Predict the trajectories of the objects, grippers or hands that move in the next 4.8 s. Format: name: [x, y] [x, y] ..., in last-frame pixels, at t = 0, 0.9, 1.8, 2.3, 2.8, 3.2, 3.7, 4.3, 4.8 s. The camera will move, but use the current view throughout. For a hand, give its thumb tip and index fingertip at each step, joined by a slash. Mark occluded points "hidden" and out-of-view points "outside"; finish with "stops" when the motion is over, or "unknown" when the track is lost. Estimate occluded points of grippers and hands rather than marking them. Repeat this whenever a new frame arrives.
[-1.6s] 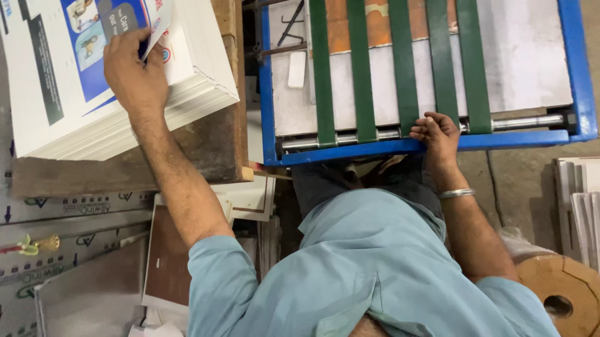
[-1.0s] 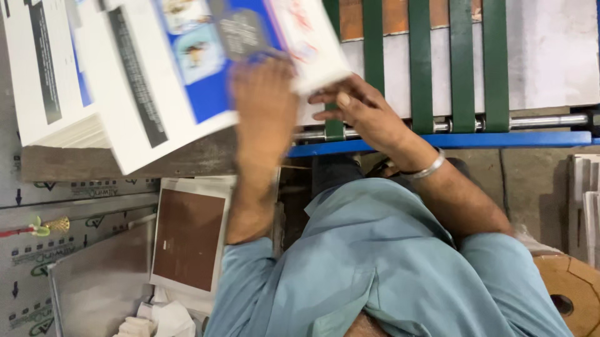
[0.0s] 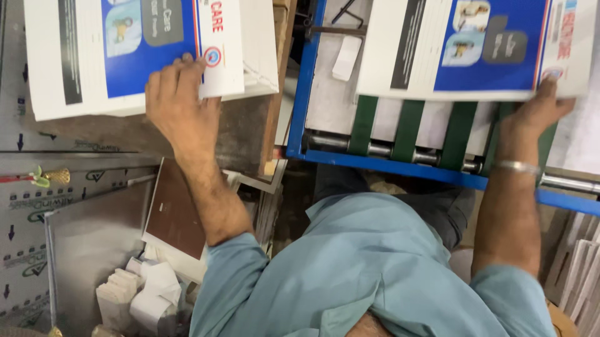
printed health care sheet: [478, 42] outside hidden hidden hidden hidden hidden hidden hidden
printed health care sheet: [131, 47] outside [114, 68] [443, 265] [473, 123] [476, 77] [557, 87] stops
printed health care sheet: hidden hidden [190, 66] [190, 66] [145, 91] [149, 77] [146, 33] [156, 28] [244, 72]
left hand: [214, 81]/[201, 62] [219, 97]/[205, 60] [142, 90]/[146, 97] [384, 213]/[383, 182] [222, 115]/[203, 91] [222, 105]/[211, 93] [215, 106]/[206, 98] [220, 117]/[207, 97] [309, 141]/[305, 117]
right hand: [549, 80]/[568, 74] [459, 92]/[452, 89] [444, 147]/[434, 138] [431, 132]/[432, 113] [533, 154]/[550, 143] [556, 88]/[573, 89] [506, 94]/[499, 92] [466, 144]/[457, 139] [395, 156]/[379, 129]

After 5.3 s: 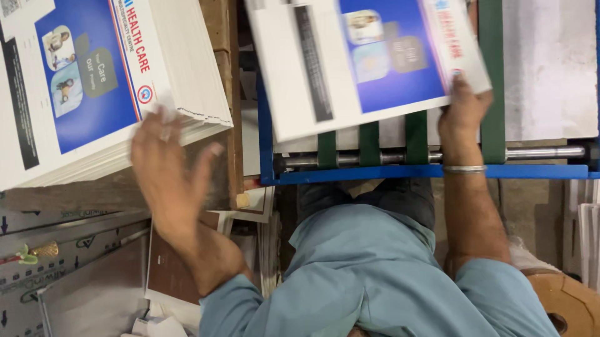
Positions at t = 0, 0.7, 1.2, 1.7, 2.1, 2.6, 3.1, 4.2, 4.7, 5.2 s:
printed health care sheet: [366, 56] [404, 39] [416, 12] outside outside outside hidden hidden hidden hidden
printed health care sheet: [70, 75] [74, 82] [67, 30] [68, 35] [65, 39] [25, 45] [231, 49] [375, 45] [376, 23] [340, 5]
printed health care sheet: hidden hidden hidden hidden hidden [123, 41] [123, 41] [67, 104] [68, 103] [67, 112]
left hand: [217, 142]/[177, 111] [171, 115]/[151, 99] [162, 113]/[148, 101] [167, 125]/[146, 98] [162, 127]/[138, 97] [76, 96]/[78, 94] [295, 174]/[275, 132] [177, 115]/[148, 95] [174, 107]/[147, 93] [171, 116]/[147, 96]
right hand: [458, 74]/[469, 63] [495, 97]/[514, 95] [470, 57]/[473, 51] [458, 76]/[452, 75] [444, 85]/[436, 83] [365, 71]/[353, 64] [380, 65]/[388, 39] [487, 98]/[496, 86] [476, 41]/[483, 23] [458, 67]/[451, 68]

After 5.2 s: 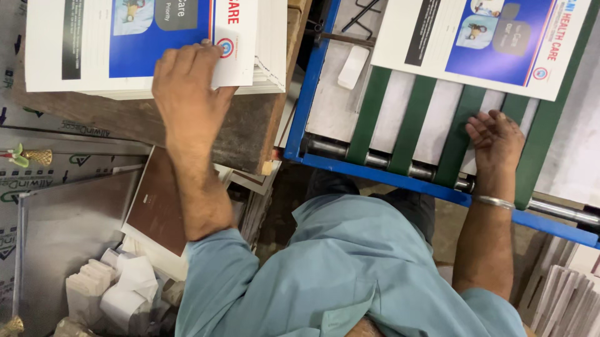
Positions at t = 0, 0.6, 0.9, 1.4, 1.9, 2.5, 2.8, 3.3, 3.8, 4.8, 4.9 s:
printed health care sheet: [139, 39] [108, 37] [244, 68] [441, 48] [465, 66] [480, 61] [477, 52] [483, 31] [483, 31] hidden hidden
printed health care sheet: hidden [137, 54] [137, 54] [137, 54] [137, 54] [148, 40] [144, 42] [135, 39] [192, 54] [477, 43] [474, 49]
printed health care sheet: hidden hidden hidden hidden hidden hidden hidden hidden [43, 55] [135, 60] [133, 60]
left hand: [231, 77]/[218, 49] [190, 44]/[188, 22] [345, 114]/[346, 83] [263, 67]/[230, 30] [247, 74]/[232, 45] [253, 69]/[235, 47] [253, 70]/[233, 49] [240, 76]/[224, 44] [281, 73]/[266, 31] [235, 71]/[222, 46] [239, 76]/[222, 48]
right hand: [502, 114]/[494, 113] [475, 100]/[463, 94] [389, 107]/[375, 82] [536, 103]/[551, 88] [535, 147]/[547, 146] [532, 128]/[545, 124] [523, 109]/[528, 97] [504, 122]/[493, 120] [433, 110]/[415, 89] [552, 114]/[569, 105] [546, 121]/[562, 113]

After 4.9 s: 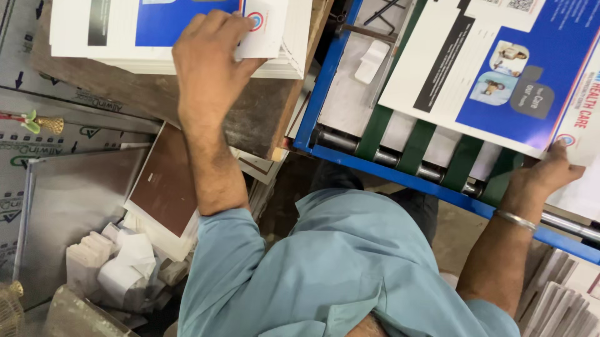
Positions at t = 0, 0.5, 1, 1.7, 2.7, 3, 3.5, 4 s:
printed health care sheet: [497, 61] [487, 88] [495, 79] [499, 55] [499, 55] hidden hidden hidden
printed health care sheet: [159, 26] [166, 12] [170, 15] [160, 31] [438, 64] [506, 57] [482, 80] [478, 97]
left hand: [262, 57]/[250, 25] [269, 34]/[251, 16] [273, 47]/[252, 22] [270, 56]/[251, 19] [305, 86]/[278, 31] [261, 49]/[249, 12] [257, 34]/[237, 12] [257, 47]/[240, 17]
right hand: [558, 141]/[575, 135] [530, 181]/[545, 172] [544, 146]/[559, 136] [524, 138]/[511, 135] [520, 106]/[543, 82] [572, 136]/[578, 124] [535, 168]/[546, 164] [523, 187]/[534, 182]

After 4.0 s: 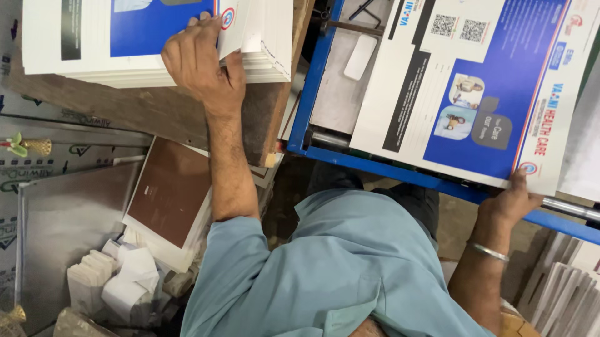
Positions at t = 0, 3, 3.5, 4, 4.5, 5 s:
printed health care sheet: [127, 32] [475, 109] [493, 94] [512, 78] [567, 46] [567, 46]
printed health care sheet: hidden [119, 47] [143, 13] outside outside outside
left hand: [237, 48]/[218, 19] [236, 29]/[217, 10] [236, 37]/[222, 17] [235, 40]/[219, 19] [227, 31]/[213, 14] [232, 42]/[215, 14]
right hand: [524, 167]/[534, 161] [527, 177]/[541, 163] [531, 163]/[548, 153] [525, 136]/[526, 126] [510, 122]/[502, 118] [508, 118]/[499, 114]

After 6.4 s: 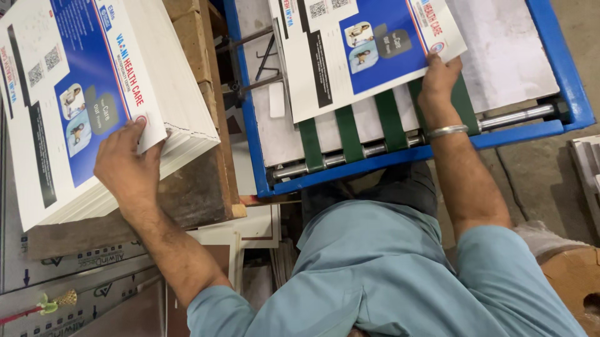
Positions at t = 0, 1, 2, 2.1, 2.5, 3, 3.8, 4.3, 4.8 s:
printed health care sheet: [361, 42] [321, 69] [233, 88] [233, 88] [233, 88] hidden hidden hidden hidden
printed health care sheet: [73, 94] [64, 165] [45, 175] [66, 172] [219, 112] [357, 36] [354, 71] [365, 52] [353, 52]
printed health care sheet: hidden hidden [128, 128] [128, 128] [128, 128] [59, 166] [62, 173] [64, 163] [62, 107]
left hand: [161, 139]/[139, 121] [136, 136]/[125, 128] [96, 130]/[85, 116] [139, 123]/[123, 104] [267, 146]/[240, 113] [159, 132]/[130, 118] [160, 132]/[131, 132] [158, 133]/[133, 127] [154, 145]/[132, 127]
right hand: [429, 52]/[438, 40] [426, 66]/[432, 49] [366, 72]/[358, 70] [333, 85]/[320, 81] [317, 76]/[311, 62] [437, 36]/[444, 21] [451, 102]/[455, 90] [440, 66]/[451, 56] [421, 80]/[418, 80]

